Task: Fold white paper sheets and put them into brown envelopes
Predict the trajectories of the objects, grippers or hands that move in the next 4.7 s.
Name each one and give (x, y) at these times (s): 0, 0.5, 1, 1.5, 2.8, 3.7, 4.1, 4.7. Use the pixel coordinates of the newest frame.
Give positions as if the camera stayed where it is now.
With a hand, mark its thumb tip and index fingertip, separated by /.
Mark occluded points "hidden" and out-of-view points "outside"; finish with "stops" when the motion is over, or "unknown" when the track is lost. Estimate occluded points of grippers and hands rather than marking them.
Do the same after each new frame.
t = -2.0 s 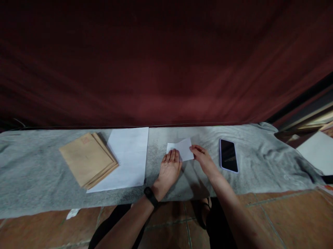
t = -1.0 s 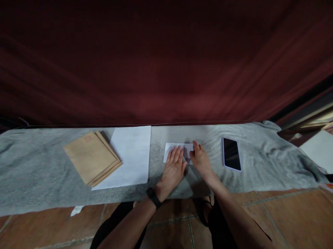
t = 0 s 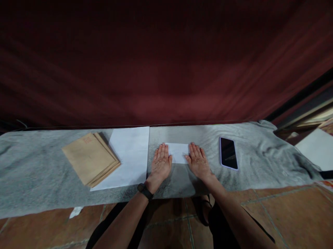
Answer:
left hand: (170, 157)/(167, 146) (182, 167)/(183, 154) (184, 169)/(182, 155) (183, 168)/(179, 154) (177, 169)/(178, 155) (177, 159)/(177, 148) (175, 156)/(174, 145) (169, 156)/(167, 145)
right hand: (187, 157)/(190, 145) (181, 163)/(181, 151) (186, 162)/(187, 150) (185, 161)/(187, 150) (175, 161)/(175, 152) (183, 158)/(184, 148) (180, 158)/(182, 147) (187, 156)/(190, 146)

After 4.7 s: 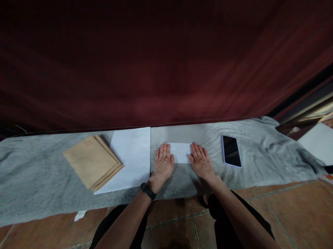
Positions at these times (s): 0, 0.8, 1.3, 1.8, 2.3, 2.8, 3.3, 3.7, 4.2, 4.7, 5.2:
folded white paper: (181, 153) (180, 153) (180, 153) (180, 152) (182, 154) (181, 153) (180, 153) (179, 153) (179, 152) (186, 146) (182, 154)
left hand: (171, 156)/(169, 145) (175, 163)/(173, 151) (178, 164)/(180, 151) (180, 162)/(180, 150) (175, 156)/(172, 145) (177, 158)/(177, 147) (174, 157)/(172, 146) (170, 156)/(169, 147) (169, 153)/(165, 143) (176, 154)/(169, 144) (170, 154)/(166, 137)
right hand: (190, 156)/(192, 145) (187, 161)/(189, 148) (186, 160)/(185, 149) (185, 160)/(185, 149) (190, 158)/(191, 147) (187, 159)/(186, 148) (187, 160)/(189, 148) (189, 159)/(190, 148) (178, 166)/(180, 150) (190, 148)/(183, 148) (195, 152)/(195, 151)

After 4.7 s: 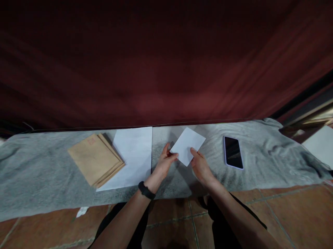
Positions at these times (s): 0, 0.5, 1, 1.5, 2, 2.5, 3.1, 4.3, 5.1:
folded white paper: (187, 146) (183, 154) stops
left hand: (177, 154)/(170, 144) (171, 154)/(168, 136) (187, 166)/(187, 153) (184, 172)/(181, 157) (180, 177)/(174, 160) (170, 180)/(169, 165) (181, 173)/(180, 159) (182, 174)/(176, 158) (178, 170)/(173, 157)
right hand: (191, 149)/(185, 148) (196, 152)/(196, 152) (195, 153)/(195, 150) (182, 160)/(183, 149) (191, 157)/(194, 146) (183, 162)/(184, 150) (182, 162)/(180, 152) (184, 171)/(182, 158) (191, 168)/(193, 155)

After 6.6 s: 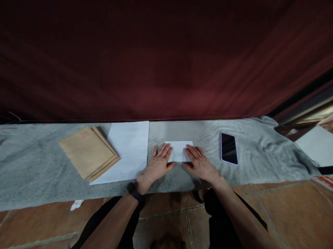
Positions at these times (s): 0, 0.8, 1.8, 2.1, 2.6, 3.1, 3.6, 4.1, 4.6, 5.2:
left hand: (173, 162)/(173, 149) (167, 161)/(176, 155) (170, 155)/(174, 152) (170, 149)/(168, 153) (169, 150)/(167, 143) (169, 150)/(168, 143) (188, 171)/(182, 153) (181, 175)/(172, 155) (177, 166)/(178, 151) (178, 160)/(175, 147)
right hand: (186, 165)/(184, 150) (191, 162)/(183, 151) (194, 151)/(192, 149) (194, 145)/(194, 145) (193, 146)/(191, 142) (186, 152)/(183, 146) (180, 171)/(176, 159) (186, 168)/(187, 155) (183, 164)/(182, 151) (182, 159)/(183, 147)

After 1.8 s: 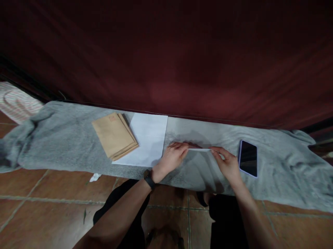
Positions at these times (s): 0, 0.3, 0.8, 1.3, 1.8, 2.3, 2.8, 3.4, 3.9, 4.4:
left hand: (186, 152)/(190, 150) (187, 145)/(185, 149) (184, 146)/(183, 139) (185, 146)/(184, 140) (202, 170)/(198, 152) (193, 173)/(187, 152) (191, 163)/(194, 149) (192, 158)/(191, 145) (191, 157)/(185, 143) (185, 155)/(182, 143)
right hand: (212, 152)/(209, 150) (213, 146)/(211, 146) (209, 147)/(208, 143) (202, 152)/(199, 145) (192, 169)/(190, 156) (199, 168)/(202, 155) (197, 163)/(198, 150) (196, 158)/(199, 147) (202, 158)/(208, 147) (208, 159)/(212, 149)

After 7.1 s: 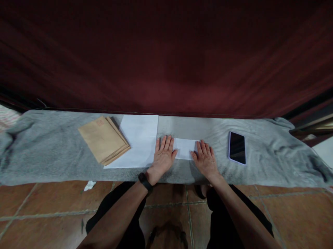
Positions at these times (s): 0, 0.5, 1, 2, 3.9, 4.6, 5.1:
brown envelope: (101, 139) (117, 133) (135, 126) (166, 141) (174, 169) (177, 165) (179, 165)
right hand: (193, 153)/(198, 143) (194, 153)/(198, 143) (187, 147)/(188, 140) (185, 144)/(182, 141) (169, 174)/(174, 152) (167, 170)/(179, 151) unknown

